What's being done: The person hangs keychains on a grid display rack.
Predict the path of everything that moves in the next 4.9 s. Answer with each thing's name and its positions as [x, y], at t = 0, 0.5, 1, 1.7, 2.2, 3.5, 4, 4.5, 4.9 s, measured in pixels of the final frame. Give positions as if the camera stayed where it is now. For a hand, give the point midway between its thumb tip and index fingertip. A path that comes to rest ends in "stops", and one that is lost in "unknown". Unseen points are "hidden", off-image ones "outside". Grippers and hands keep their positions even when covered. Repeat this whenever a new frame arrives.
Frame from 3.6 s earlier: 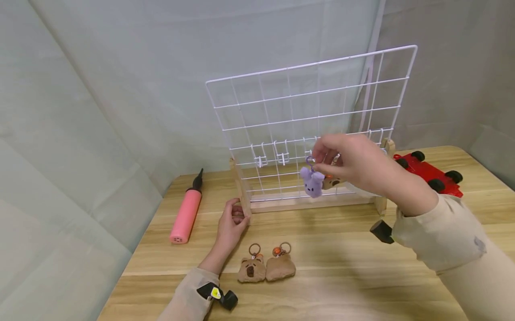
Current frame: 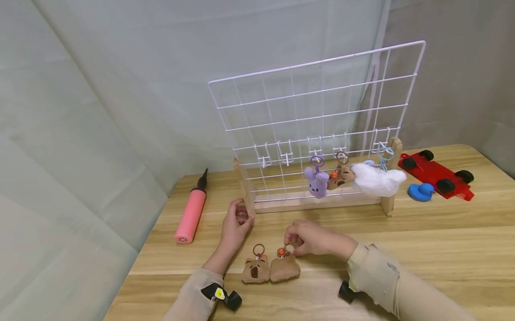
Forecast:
brown plush capybara keychain: [284, 268] [285, 268] [284, 268] [285, 268] [286, 266] [295, 230] [290, 205] [291, 188] [291, 187]
right hand: [282, 251] [284, 251] [284, 250] [284, 247] [281, 242] [287, 208] [284, 182] [283, 164] [282, 162]

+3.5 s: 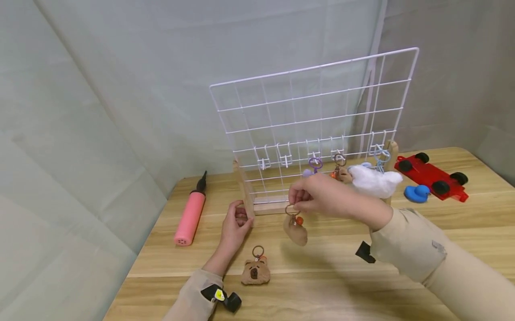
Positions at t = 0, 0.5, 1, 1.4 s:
brown plush capybara keychain: [295, 229] [290, 205] [290, 188] [290, 188]
right hand: [287, 209] [283, 183] [282, 166] [282, 164]

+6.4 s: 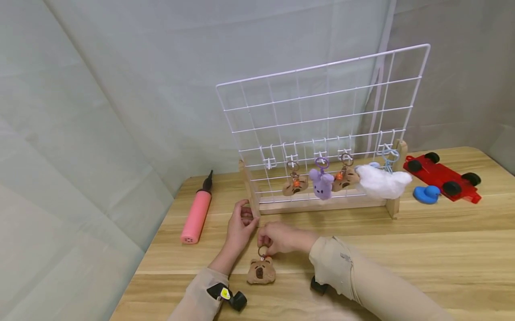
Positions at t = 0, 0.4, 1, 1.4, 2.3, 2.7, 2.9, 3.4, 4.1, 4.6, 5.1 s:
brown plush capybara keychain: [261, 270] [261, 270] [261, 271] [261, 270] [261, 269] [263, 261] [269, 244] [270, 228] [271, 214] [276, 195] [278, 188]
right hand: [255, 252] [256, 252] [257, 250] [257, 249] [255, 243] [255, 236] [255, 230] [254, 214] [257, 190] [261, 171] [265, 165]

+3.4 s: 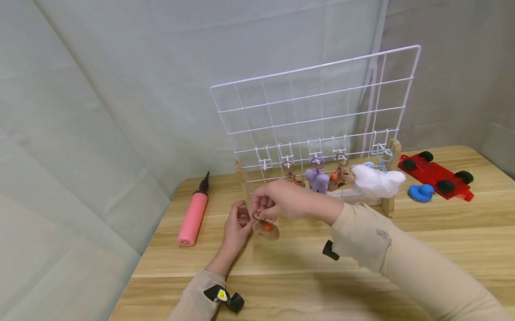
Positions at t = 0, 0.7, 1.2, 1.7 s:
brown plush capybara keychain: [266, 228] [267, 215] [272, 196] [274, 189]
right hand: [250, 215] [253, 191] [257, 172] [260, 166]

